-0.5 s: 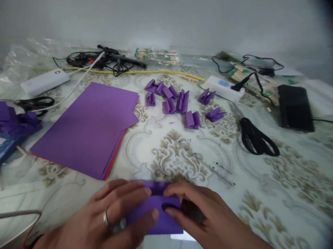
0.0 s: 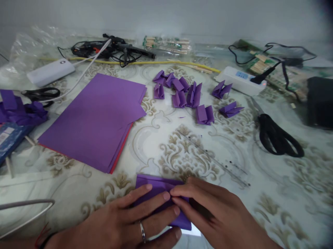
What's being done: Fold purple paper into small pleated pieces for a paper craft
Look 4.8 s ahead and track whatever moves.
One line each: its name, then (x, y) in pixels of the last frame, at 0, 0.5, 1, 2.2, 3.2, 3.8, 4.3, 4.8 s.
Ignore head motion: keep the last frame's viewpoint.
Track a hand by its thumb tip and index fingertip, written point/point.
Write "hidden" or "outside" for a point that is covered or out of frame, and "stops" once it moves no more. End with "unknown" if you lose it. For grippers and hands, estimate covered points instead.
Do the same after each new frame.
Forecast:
left hand: outside/(178, 236) (157, 246)/(175, 227) (156, 241)/(173, 223) (152, 224)/(170, 217) (150, 225)/(171, 218) (150, 221)/(171, 216) (151, 230)/(171, 219) (151, 223)/(171, 217)
right hand: (180, 192)/(169, 197) (179, 189)/(168, 192) (182, 190)/(169, 190) (186, 193)/(174, 195) (186, 195)/(178, 198) (183, 189)/(188, 197) (183, 191)/(187, 197) (182, 190)/(186, 195)

